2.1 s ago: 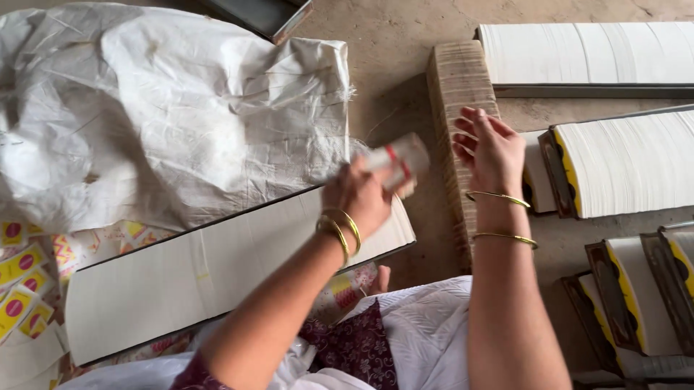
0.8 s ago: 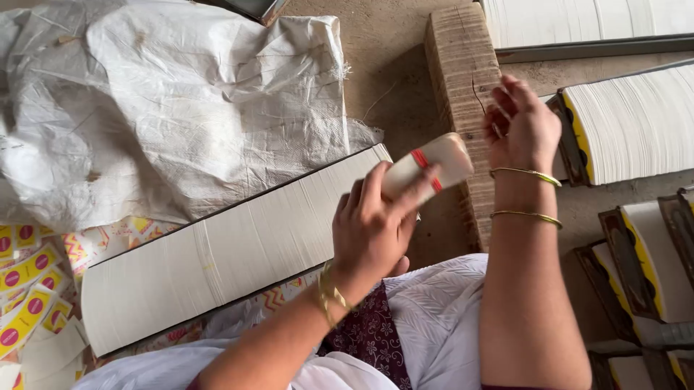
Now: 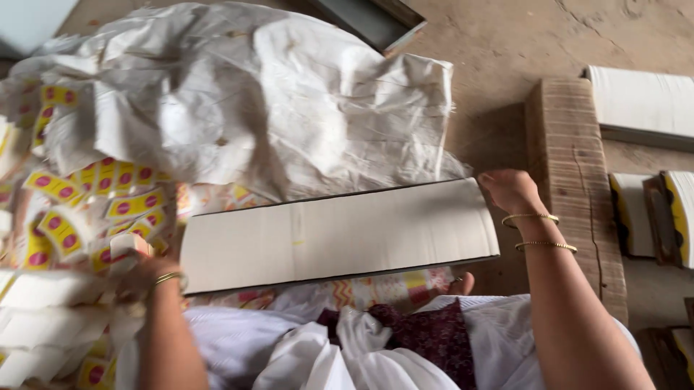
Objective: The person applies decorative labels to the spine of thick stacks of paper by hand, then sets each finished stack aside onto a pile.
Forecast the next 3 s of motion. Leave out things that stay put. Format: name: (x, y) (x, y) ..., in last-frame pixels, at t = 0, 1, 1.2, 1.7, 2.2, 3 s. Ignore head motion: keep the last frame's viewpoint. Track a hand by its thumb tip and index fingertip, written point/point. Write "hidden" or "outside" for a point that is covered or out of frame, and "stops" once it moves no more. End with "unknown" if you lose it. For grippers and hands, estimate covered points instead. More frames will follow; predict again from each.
paper bundle with red rubber bands: (130, 265) (123, 271) (123, 271) (123, 271) (124, 257) (501, 133)
long metal tray of stacked white paper: (338, 235) (307, 205) (306, 200) (321, 228) (323, 234) (323, 234)
left hand: (177, 230)/(151, 215) (146, 210)/(142, 213) (179, 206)/(154, 208) (187, 223)/(175, 235) (131, 259)/(95, 260) (482, 171)/(490, 149)
right hand: (481, 175)/(484, 180) (465, 188)/(486, 168) (455, 195)/(463, 179) (469, 211)/(472, 211) (494, 186)/(490, 187) (556, 151)/(551, 145)

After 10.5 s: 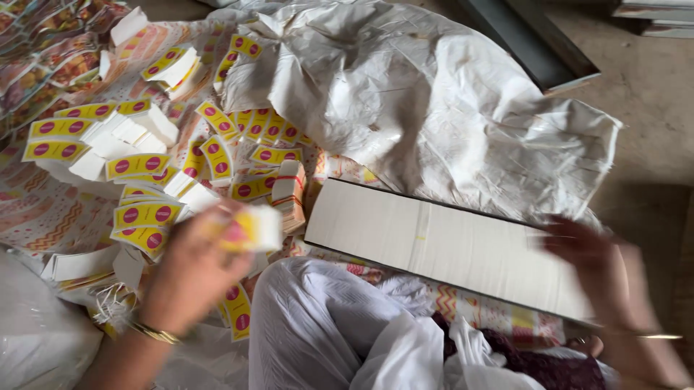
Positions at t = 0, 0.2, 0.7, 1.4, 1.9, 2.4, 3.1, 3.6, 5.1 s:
thin stack of yellow and pink labels: (247, 230) (330, 304) (303, 326) (297, 302) (298, 304) (305, 296) (576, 238) outside (653, 271)
left hand: (246, 257)/(242, 215) (324, 324)/(330, 283) (267, 339)/(279, 317) (253, 320)/(262, 291) (257, 321)/(254, 285) (290, 315)/(282, 288) (542, 229)/(561, 203) (687, 269)/(691, 212) (682, 278)/(678, 207)
right hand: (567, 247)/(554, 229) (354, 330)/(351, 283) (307, 335)/(319, 303) (327, 310)/(319, 293) (330, 314)/(314, 293) (325, 312)/(313, 287) (591, 240)/(591, 233) outside (657, 261)/(655, 257)

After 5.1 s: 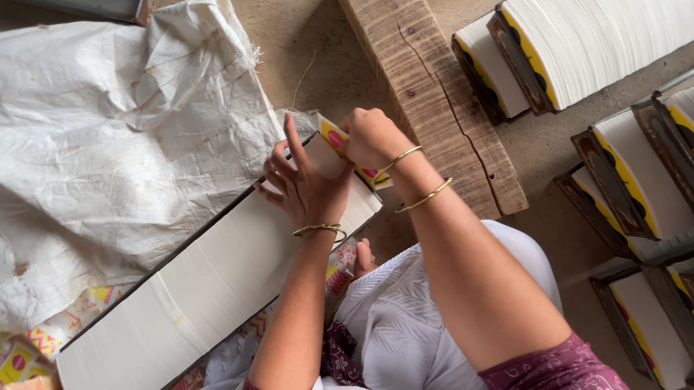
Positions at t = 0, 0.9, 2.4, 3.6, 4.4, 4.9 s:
left hand: (358, 157)/(285, 118) (352, 158)/(281, 116) (350, 156)/(284, 118) (345, 164)/(280, 119) (345, 163)/(264, 126) (341, 159)/(266, 128)
right hand: (345, 146)/(345, 139) (382, 172)/(385, 163) (332, 140)/(333, 135) (369, 176)/(372, 169) (370, 182)/(380, 177) (381, 185)/(380, 179)

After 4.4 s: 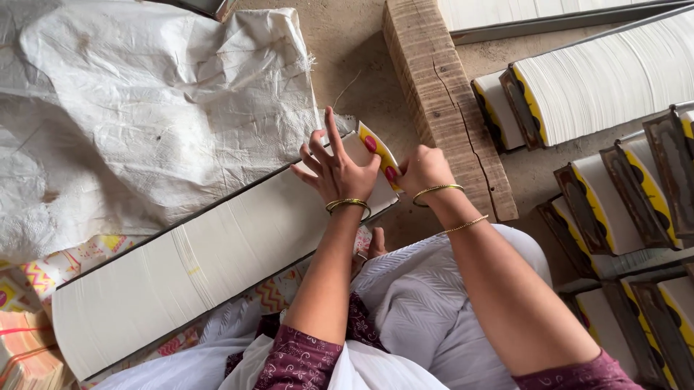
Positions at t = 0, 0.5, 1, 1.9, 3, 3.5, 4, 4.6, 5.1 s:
right hand: (390, 180)/(398, 178) (399, 184)/(398, 180) (372, 141)/(379, 136) (386, 157)/(388, 152) (382, 160)/(393, 164) (369, 141)/(374, 137) (370, 145)/(372, 139) (393, 182)/(398, 179) (394, 180)/(396, 176)

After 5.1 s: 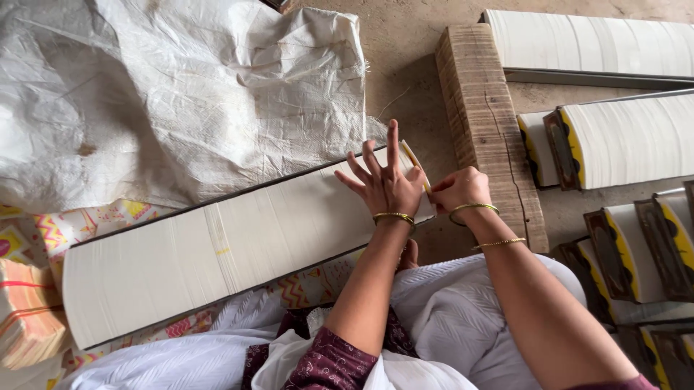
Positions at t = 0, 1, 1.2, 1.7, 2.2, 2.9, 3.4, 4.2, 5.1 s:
paper bundle with red rubber bands: (29, 313) (29, 313) (29, 313) (29, 313) (29, 313) (29, 313) (62, 283) (410, 181) (397, 70)
left hand: (413, 171)/(391, 122) (408, 156)/(368, 125) (398, 159)/(367, 128) (391, 171)/(373, 137) (384, 182)/(378, 148) (76, 368)/(56, 352) (59, 295)/outside (424, 195)/(444, 166) (426, 105)/(439, 69)
right hand: (430, 195)/(433, 192) (415, 155)/(419, 151) (413, 156)/(417, 153) (411, 162)/(414, 159) (428, 170)/(428, 170) (396, 141)/(397, 142) (450, 136)/(456, 138) (551, 95)/(540, 96) (596, 64)/(591, 59)

